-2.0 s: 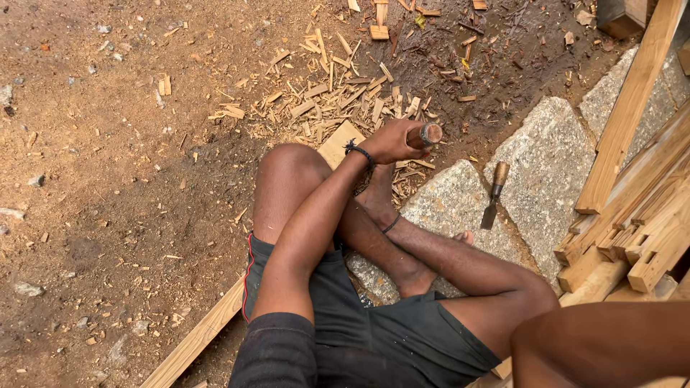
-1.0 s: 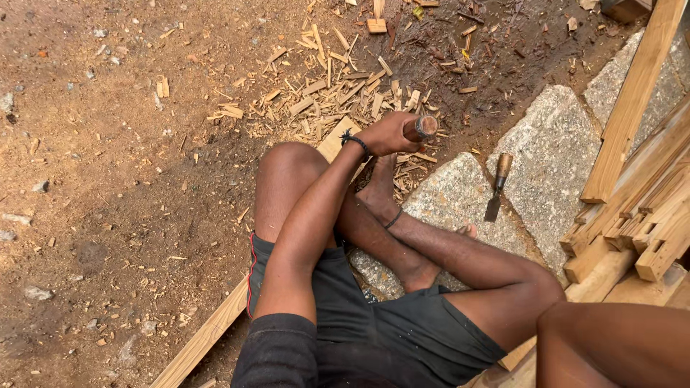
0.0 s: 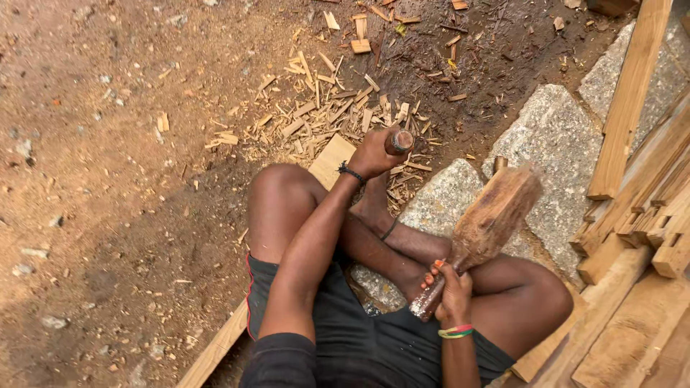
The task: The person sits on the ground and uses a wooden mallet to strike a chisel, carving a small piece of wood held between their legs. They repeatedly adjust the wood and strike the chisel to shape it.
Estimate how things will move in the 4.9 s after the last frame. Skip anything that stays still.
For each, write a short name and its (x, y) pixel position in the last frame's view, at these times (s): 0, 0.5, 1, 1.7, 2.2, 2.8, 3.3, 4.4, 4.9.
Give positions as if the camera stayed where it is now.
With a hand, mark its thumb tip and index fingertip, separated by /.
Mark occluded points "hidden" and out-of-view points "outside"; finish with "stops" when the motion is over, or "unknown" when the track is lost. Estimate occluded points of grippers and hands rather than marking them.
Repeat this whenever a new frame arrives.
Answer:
wooden mallet: (487, 228) (465, 237) (461, 232) (455, 228) (503, 195) (439, 143) (427, 142) (434, 181) (482, 239)
narrow chisel with reddish handle and green band: (396, 144) (408, 152) (364, 125) (363, 111) (360, 116) (386, 150) (384, 152) (379, 170) (334, 125)
long pale wooden plank with mortise: (333, 162) (333, 162) (361, 175) (354, 170) (348, 174) (320, 173) (320, 173) (320, 173) (351, 175)
left hand: (412, 154)/(407, 140) (412, 171)/(402, 163) (391, 128)/(382, 128) (386, 116)/(379, 114) (381, 119)/(375, 123) (397, 155)/(392, 146) (401, 159)/(397, 146) (396, 181)/(395, 159) (358, 126)/(346, 124)
right hand: (440, 266)/(439, 267) (423, 278)/(427, 280) (421, 274)/(428, 278) (418, 272)/(427, 273) (446, 242)/(454, 248) (474, 196)/(501, 182) (475, 186)/(504, 181) (461, 238)/(485, 226) (440, 285)/(441, 286)

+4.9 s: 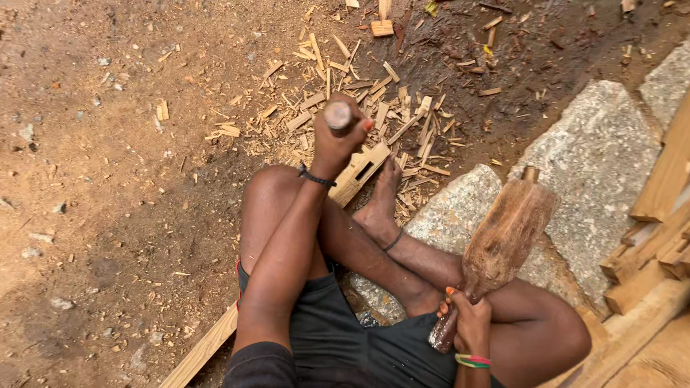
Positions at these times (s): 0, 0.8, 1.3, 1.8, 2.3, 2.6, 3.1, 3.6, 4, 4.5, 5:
wooden mallet: (502, 246) (479, 232) (475, 227) (478, 229) (477, 230) (479, 229) (476, 227) stops
narrow chisel with reddish handle and green band: (339, 119) (368, 129) (373, 124) (390, 148) (391, 155) (386, 153) (386, 154) (382, 150) (381, 144) (384, 155) (382, 152)
long pale wooden plank with mortise: (358, 172) (347, 180) (344, 182) (332, 149) stops
left hand: (365, 121)/(353, 117) (392, 147)/(380, 115) (403, 136)/(390, 123) (412, 162)/(399, 145) (414, 166)/(401, 148) (409, 166)/(397, 149) (407, 167)/(396, 150) (406, 162)/(393, 147) stops
right hand: (449, 290)/(450, 292) (440, 285)/(442, 288) (437, 279)/(437, 285) (435, 279)/(435, 283) (434, 278)/(436, 280) (434, 276)/(436, 281) stops

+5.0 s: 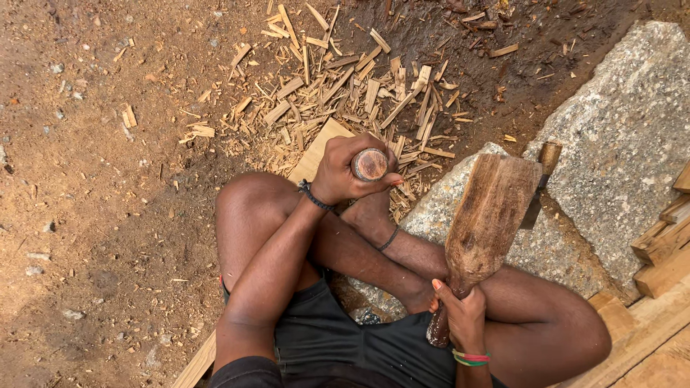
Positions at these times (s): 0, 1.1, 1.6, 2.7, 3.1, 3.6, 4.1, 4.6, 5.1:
wooden mallet: (485, 226) (610, 248) (664, 303) outside (532, 202) (467, 190) (413, 181) (461, 205) (455, 211)
narrow chisel with reddish handle and green band: (368, 165) (384, 163) (389, 158) (383, 148) (380, 153) (373, 156) (370, 158) (368, 161) (321, 175)
left hand: (399, 180)/(384, 155) (409, 182)/(390, 164) (407, 187)/(392, 168) (399, 179)/(392, 155) (396, 180)/(391, 157) (389, 182)/(382, 162) (380, 165)/(374, 146) (387, 164)/(376, 147) (363, 174)/(341, 154)
right hand: (436, 280)/(440, 284) (487, 275)/(503, 260) (594, 274)/(622, 271) (573, 240)/(612, 239) (471, 272)/(489, 268) (639, 329)/outside (464, 250)/(486, 235) (413, 250)/(413, 250) (403, 270)/(408, 267)

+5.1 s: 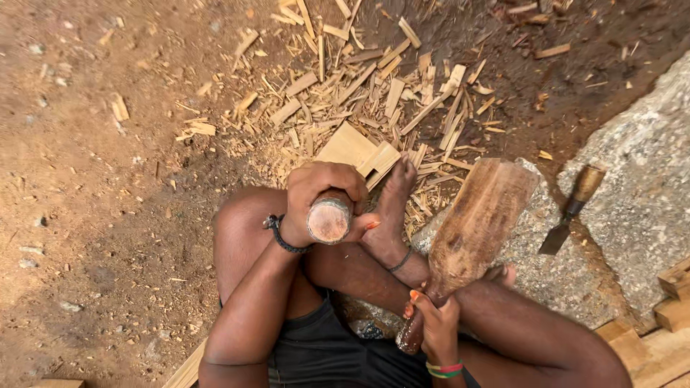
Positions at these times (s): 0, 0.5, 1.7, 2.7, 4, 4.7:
wooden mallet: (474, 232) (470, 213) outside (464, 295) (452, 262) (439, 247)
narrow chisel with reddish handle and green band: (330, 216) (317, 195) (390, 256) (386, 241) (380, 224) (260, 140)
left hand: (378, 216)/(353, 192) (364, 207)/(348, 179) (426, 242)/(412, 213) (410, 221)/(394, 200) (396, 206)/(389, 189) (283, 140)/(260, 124)
right hand: (416, 292)/(421, 289) (415, 289)/(419, 281) (581, 356)/(606, 362) (493, 325)/(532, 309) (424, 281)/(428, 278) (498, 268)/(500, 258)

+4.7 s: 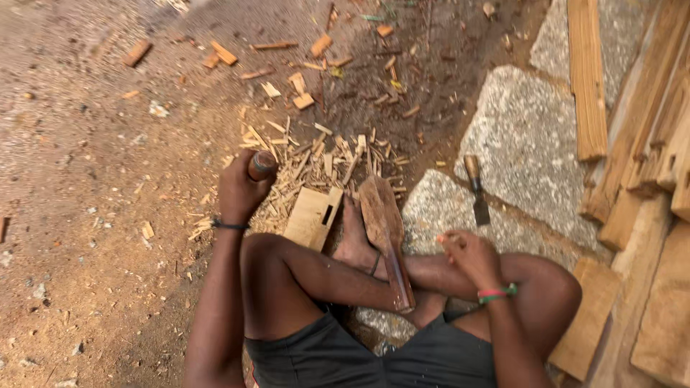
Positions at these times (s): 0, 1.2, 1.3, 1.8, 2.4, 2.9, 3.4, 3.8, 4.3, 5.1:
narrow chisel with reddish handle and green band: (260, 167) (252, 177) (245, 184) stops
wide flat chisel with brown handle: (477, 190) (505, 167) (489, 171) (339, 174) (371, 195) (377, 191) (379, 192) (374, 198) (367, 191) (356, 178)
left hand: (273, 169)/(259, 163) (322, 175)/(311, 150) (363, 182)/(354, 145) (359, 186)/(357, 176) (384, 210)/(381, 198) (393, 203)/(385, 186) (395, 206)/(391, 188) (390, 212)/(387, 192) (378, 212)/(377, 198) (373, 192)/(364, 185)
right hand: (442, 240)/(445, 239) (494, 184)/(503, 180) (475, 180)/(486, 178) (386, 231)/(397, 217) (403, 255)/(411, 249) (403, 255)/(411, 253) (405, 255)/(413, 253) (436, 209)/(446, 205) (325, 172)/(345, 181) (383, 167)/(383, 156)

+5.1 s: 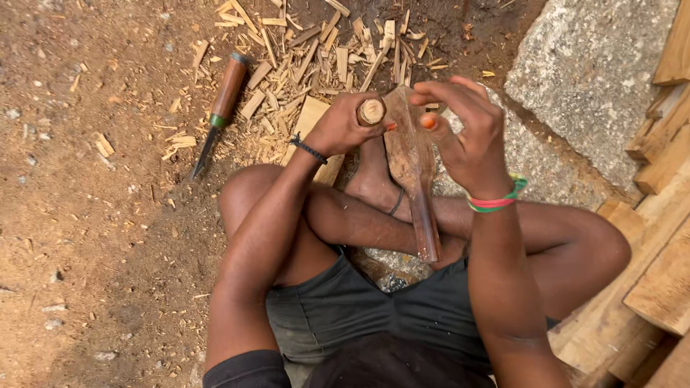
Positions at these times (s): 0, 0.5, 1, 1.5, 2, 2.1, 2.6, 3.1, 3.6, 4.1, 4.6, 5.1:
wide flat chisel with brown handle: (370, 113) (366, 120) (363, 127) (359, 134) (365, 130) (367, 129) (361, 135) hidden hidden hidden (279, 86) (342, 119)
left hand: (392, 130)/(379, 118) (372, 153)/(366, 141) (368, 155)/(370, 136) (380, 146)/(369, 136) (372, 141)/(373, 122) (376, 143)/(377, 122) (373, 149)/(373, 132) (357, 152)/(359, 136) (354, 140)/(350, 120) (359, 130)/(356, 117) (310, 97)/(285, 52) (370, 133)/(346, 101)
right hand: (423, 119)/(417, 88) (353, 122)/(357, 103) (319, 110)/(335, 111) (377, 113)/(368, 72) (301, 114)/(321, 108) (358, 91)/(350, 92) (363, 105)/(353, 104) (324, 128)/(329, 113) (307, 121)/(308, 98) (330, 117)/(334, 103) (429, 145)/(423, 137) (416, 205)/(438, 187)

